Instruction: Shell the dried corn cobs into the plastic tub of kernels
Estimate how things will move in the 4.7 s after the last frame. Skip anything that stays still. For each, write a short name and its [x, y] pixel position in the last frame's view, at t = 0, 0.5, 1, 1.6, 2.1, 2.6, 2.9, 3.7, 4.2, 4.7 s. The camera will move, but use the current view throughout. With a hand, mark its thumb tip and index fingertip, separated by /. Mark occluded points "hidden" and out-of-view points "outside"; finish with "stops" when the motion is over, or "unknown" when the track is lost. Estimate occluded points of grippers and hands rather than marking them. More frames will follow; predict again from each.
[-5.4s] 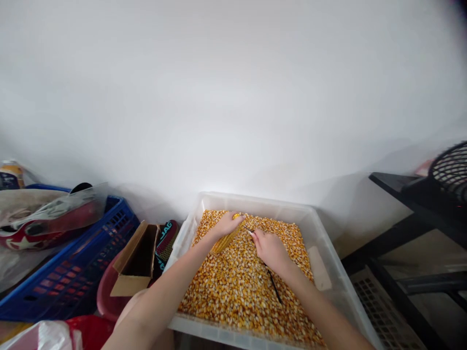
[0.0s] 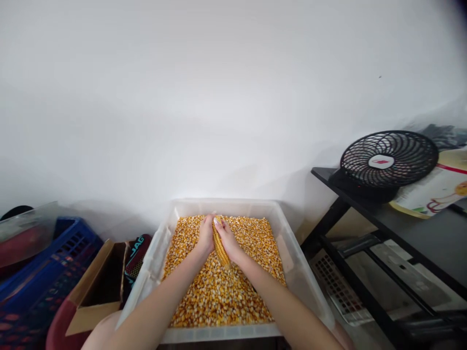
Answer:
yellow dried corn cob: [220, 241] [210, 235] [211, 236] [219, 241] [203, 224] stops
small green-handled screwdriver: hidden [224, 250] [224, 252] [238, 252] [227, 224] [220, 229] stops
left hand: [216, 214]/[216, 217] [206, 212]/[207, 215] [209, 213]/[212, 216] [228, 225]/[222, 221] [198, 205]/[204, 208] [204, 204]/[210, 211] [203, 204]/[210, 212] [205, 205]/[210, 212] stops

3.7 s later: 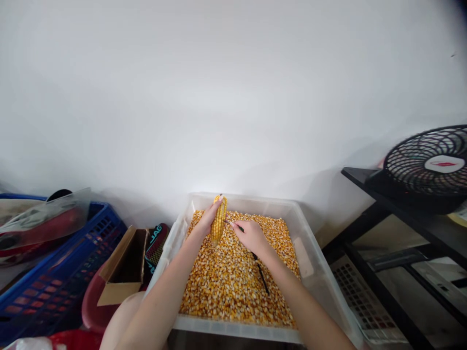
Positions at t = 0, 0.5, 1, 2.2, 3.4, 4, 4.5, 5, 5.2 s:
left hand: [222, 200]/[226, 207] [223, 200]/[226, 206] [224, 201]/[226, 206] [230, 204]/[229, 211] [232, 209]/[232, 210] [234, 212]/[232, 213] [224, 205]/[231, 217] [223, 203]/[228, 213] [224, 203]/[229, 213]
right hand: [233, 224]/[233, 233] [233, 225]/[234, 236] [233, 225]/[233, 235] [230, 229]/[231, 239] [231, 231]/[236, 243] [234, 232]/[238, 242] [233, 227]/[235, 238] stops

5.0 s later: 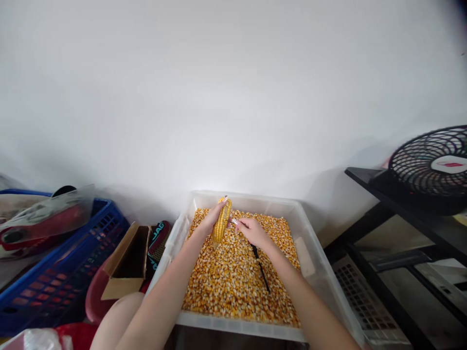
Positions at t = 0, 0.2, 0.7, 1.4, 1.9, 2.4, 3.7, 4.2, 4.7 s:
yellow dried corn cob: [222, 220] [222, 220] [223, 221] [223, 219] [230, 220] [233, 222] [230, 217] [231, 218] [224, 211]
left hand: [225, 201]/[230, 211] [226, 201]/[230, 211] [233, 206]/[233, 211] [228, 200]/[231, 209] [224, 199]/[231, 206] [226, 200]/[233, 209] [235, 209]/[235, 205] [238, 210]/[236, 202] [229, 205]/[227, 197]
right hand: [236, 223]/[237, 233] [236, 223]/[238, 233] [234, 225]/[237, 236] [236, 221]/[241, 232] [230, 220]/[228, 214] [233, 220]/[233, 212] [231, 221]/[230, 219] [232, 220]/[233, 222] [237, 223]/[235, 227]

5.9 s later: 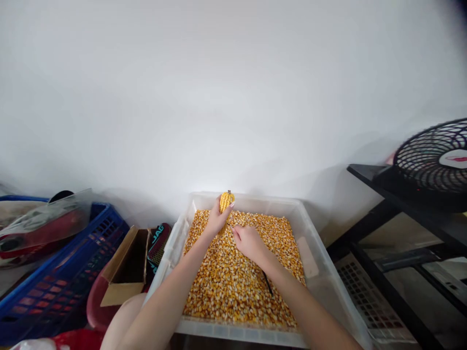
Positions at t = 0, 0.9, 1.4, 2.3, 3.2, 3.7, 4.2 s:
yellow dried corn cob: [223, 210] [228, 214] [221, 214] [223, 214] [226, 214] [233, 217] [222, 215]
left hand: [233, 206]/[228, 195] [240, 214]/[236, 205] [227, 199]/[227, 204] [231, 204]/[227, 206] [236, 210]/[232, 209] [245, 218]/[241, 211] [227, 201]/[227, 204]

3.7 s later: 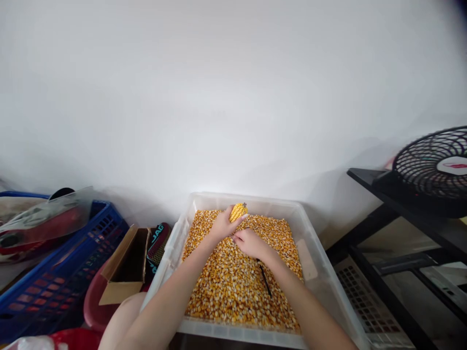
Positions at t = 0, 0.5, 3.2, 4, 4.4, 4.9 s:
yellow dried corn cob: [233, 218] [223, 215] [234, 217] [233, 212] [232, 216] [219, 208]
small green-handled screwdriver: [237, 236] [237, 234] [246, 219] [245, 219] [243, 217] [240, 227]
left hand: [245, 219]/[241, 212] [227, 202]/[227, 205] [236, 207]/[235, 206] [233, 214]/[233, 211] [232, 205]/[238, 209] [220, 199]/[225, 202]
right hand: [235, 239]/[234, 246] [234, 233]/[236, 243] [238, 218]/[235, 215] [237, 224]/[242, 226] [239, 217]/[235, 222] [235, 225]/[234, 232]

